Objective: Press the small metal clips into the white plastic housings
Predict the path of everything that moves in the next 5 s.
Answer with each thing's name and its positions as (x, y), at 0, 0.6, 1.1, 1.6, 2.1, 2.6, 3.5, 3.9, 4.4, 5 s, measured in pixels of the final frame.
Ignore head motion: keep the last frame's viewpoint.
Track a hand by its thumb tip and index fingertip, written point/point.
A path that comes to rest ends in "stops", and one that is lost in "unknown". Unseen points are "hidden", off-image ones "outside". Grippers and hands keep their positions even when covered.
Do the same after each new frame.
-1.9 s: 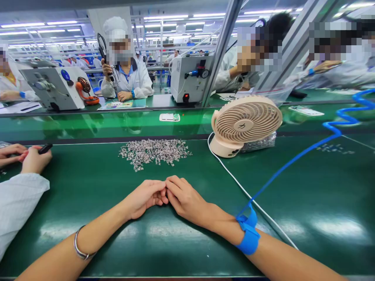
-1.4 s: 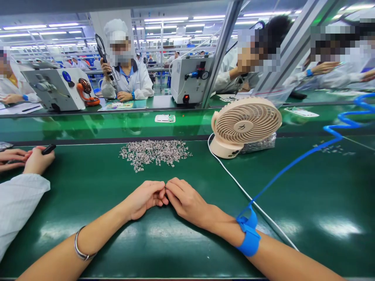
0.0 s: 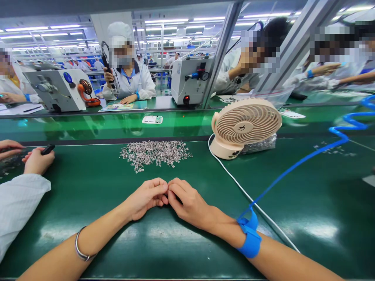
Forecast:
left hand: (172, 186)/(167, 191) (171, 183)/(166, 193) (168, 179)/(160, 196) (168, 179)/(165, 194) (171, 185)/(168, 188) (170, 183)/(165, 194) (171, 183)/(165, 192) (170, 183)/(165, 193) (168, 186)/(163, 194) (168, 187)/(161, 198)

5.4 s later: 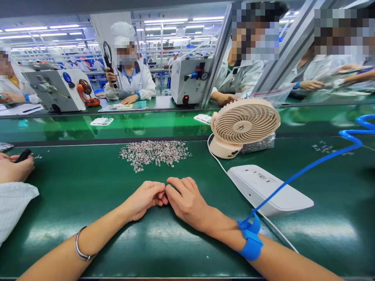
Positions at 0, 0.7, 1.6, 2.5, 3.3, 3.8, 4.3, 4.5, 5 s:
white plastic housing: (269, 190) (269, 190) (266, 191) (216, 171) (165, 182) (168, 191) (176, 203) (152, 187) (149, 191)
small metal clip: (165, 188) (212, 171) (228, 181) (218, 173) (181, 174) (187, 167) (184, 168) (180, 179) (165, 183)
left hand: (168, 186)/(161, 197) (170, 186)/(163, 199) (171, 189)/(164, 200) (167, 181)/(165, 194) (171, 197)/(162, 168) (180, 220)/(173, 190) (187, 236)/(182, 206) (183, 216)/(169, 192) (177, 212)/(170, 201)
right hand: (170, 191)/(168, 193) (217, 171)/(216, 174) (236, 181)/(234, 184) (221, 175)/(219, 177) (186, 175)/(182, 178) (191, 169)/(187, 172) (187, 172)/(185, 176) (184, 180)/(182, 186) (170, 182)/(168, 187)

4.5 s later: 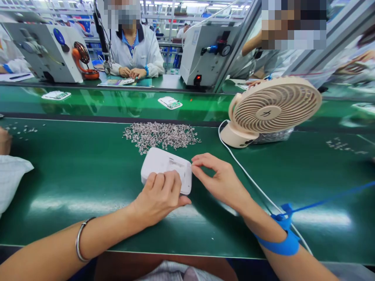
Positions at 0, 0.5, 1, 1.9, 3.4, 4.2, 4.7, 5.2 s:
white plastic housing: (166, 170) (161, 174) (160, 174) (158, 175) (82, 150) (80, 147) stops
small metal clip: (191, 163) (173, 166) (172, 167) (171, 169) hidden hidden hidden hidden
small metal clip: hidden hidden hidden hidden hidden hidden (168, 154) (159, 162)
left hand: (191, 200)/(177, 176) (184, 195)/(177, 185) (186, 194)/(177, 179) (185, 193)/(175, 178) (125, 147)/(119, 143) (158, 162)/(157, 150) (161, 166)/(159, 154) (158, 165)/(162, 162)
right hand: (195, 165)/(193, 171) (178, 166)/(175, 171) (177, 165)/(175, 170) (183, 175)/(173, 170) (173, 171)/(170, 167) (168, 156)/(164, 147) (169, 156)/(165, 157) (166, 168)/(157, 164)

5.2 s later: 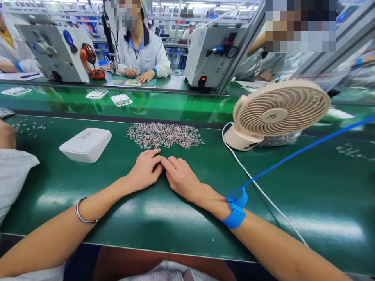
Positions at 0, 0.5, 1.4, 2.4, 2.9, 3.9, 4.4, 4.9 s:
right hand: (168, 167)/(160, 164) (167, 166)/(162, 166) (168, 162)/(165, 165) (184, 149)/(186, 141) (179, 152)/(176, 150) (167, 154)/(168, 139) (168, 152)/(169, 144) (173, 158)/(175, 159)

